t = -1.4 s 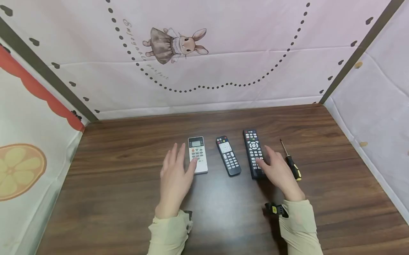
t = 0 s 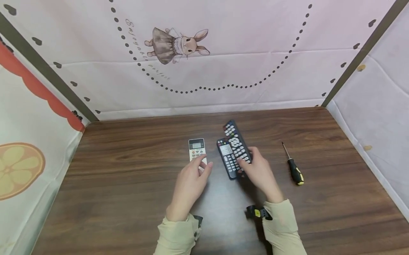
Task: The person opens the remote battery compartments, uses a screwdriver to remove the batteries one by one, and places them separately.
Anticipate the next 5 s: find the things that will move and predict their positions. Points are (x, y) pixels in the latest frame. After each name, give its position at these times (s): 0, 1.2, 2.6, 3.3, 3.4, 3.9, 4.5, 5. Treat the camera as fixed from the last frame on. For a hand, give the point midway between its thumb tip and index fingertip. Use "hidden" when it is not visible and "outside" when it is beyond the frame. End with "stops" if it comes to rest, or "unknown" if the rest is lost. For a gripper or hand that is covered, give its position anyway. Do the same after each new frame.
large black remote control: (238, 146) (209, 150) (197, 146) (200, 147) (200, 147) (204, 148) (203, 148) (198, 147)
larger black battery cover: hidden hidden (209, 172) (256, 171) (261, 172) (271, 175) (276, 174) (276, 173)
left hand: (201, 159) (201, 158) (190, 153) (191, 155) (192, 156) (195, 156) (195, 157) (190, 156)
right hand: (233, 154) (201, 167) (206, 162) (248, 159) (251, 160) (262, 164) (270, 160) (280, 158)

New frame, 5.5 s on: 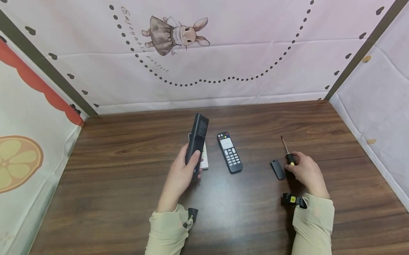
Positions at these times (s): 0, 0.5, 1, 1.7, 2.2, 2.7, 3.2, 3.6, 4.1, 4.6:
large black remote control: (197, 144) (199, 147) (203, 150) (204, 148) (205, 147) (205, 148) (203, 146) stops
black and yellow screwdriver: (291, 158) (284, 151) (249, 154) (223, 167) (229, 166) (229, 166) (231, 164) (230, 166) (231, 164) (233, 163)
right hand: (279, 159) (274, 151) (240, 154) (221, 166) stops

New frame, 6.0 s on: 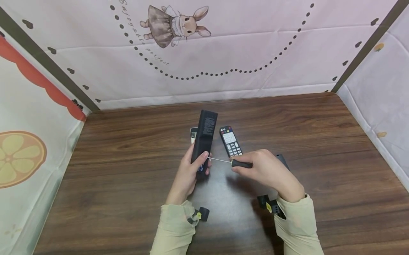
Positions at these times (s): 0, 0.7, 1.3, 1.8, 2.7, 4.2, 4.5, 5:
large black remote control: (203, 142) (200, 141) (191, 139) (192, 138) (185, 137) (183, 140) (192, 140) (230, 135)
black and yellow screwdriver: (235, 163) (233, 158) (231, 164) (231, 165) (221, 167) (229, 161) (250, 147) (275, 140)
blue and silver battery: hidden (202, 161) (196, 154) (196, 151) (190, 149) (190, 150) (197, 151) (235, 147)
blue and silver battery: hidden (198, 163) (194, 154) hidden hidden (187, 151) (194, 151) (231, 147)
left hand: (199, 147) (195, 145) (189, 143) (192, 145) (184, 143) (181, 142) (189, 142) (225, 139)
right hand: (223, 164) (221, 159) (220, 163) (219, 166) (209, 166) (216, 160) (236, 146) (262, 138)

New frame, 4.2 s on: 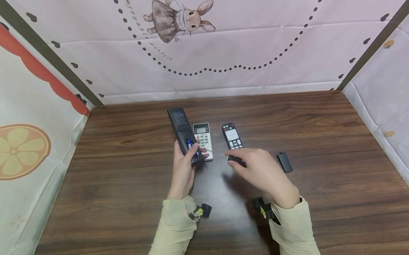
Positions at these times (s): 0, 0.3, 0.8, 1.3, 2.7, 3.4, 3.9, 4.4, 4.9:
large black remote control: (185, 137) (195, 137) (236, 133) (271, 131) (280, 135) (281, 135) (277, 137) (272, 155) (271, 162)
black and yellow screwdriver: (231, 158) (254, 145) (280, 138) (308, 133) (311, 133) (311, 134) (310, 133) (306, 135) (303, 141)
blue and silver battery: (193, 147) (200, 148) (237, 144) (269, 144) hidden (282, 149) stops
blue and silver battery: (190, 147) (197, 148) (234, 144) hidden hidden hidden hidden (279, 154) (279, 154)
left hand: (184, 139) (192, 139) (228, 137) (257, 133) (272, 136) (268, 134) (263, 134) (262, 153) (261, 159)
right hand: (218, 157) (239, 143) (265, 136) (291, 130) (295, 130) (296, 130) (294, 130) (291, 132) (289, 137)

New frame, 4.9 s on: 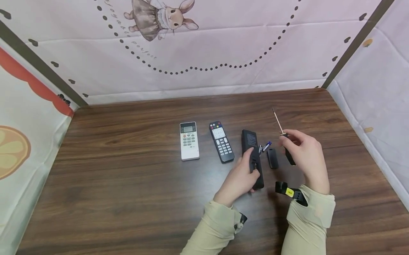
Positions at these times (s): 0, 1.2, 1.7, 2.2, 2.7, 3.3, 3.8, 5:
small black remote with white buttons: (221, 142) (221, 142) (221, 142) (221, 142) (221, 142) (220, 141) (223, 142) (210, 130)
black and yellow screwdriver: (284, 137) (280, 152) stops
left hand: (246, 157) (253, 164) (253, 167) (247, 166) (220, 153) (210, 145) (211, 145) (205, 137)
right hand: (272, 134) (269, 146) (269, 145) (267, 135) (233, 136) (217, 142) (218, 144) (206, 143)

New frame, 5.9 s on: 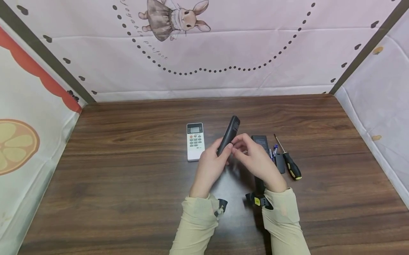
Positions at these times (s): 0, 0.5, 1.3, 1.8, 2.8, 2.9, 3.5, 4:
small black battery cover: hidden hidden (232, 153) (236, 157) (241, 159) (242, 159) (244, 163) (246, 164)
right hand: (223, 145) (225, 146) (226, 143) (228, 148) (231, 155) (232, 155) (233, 154) (259, 146)

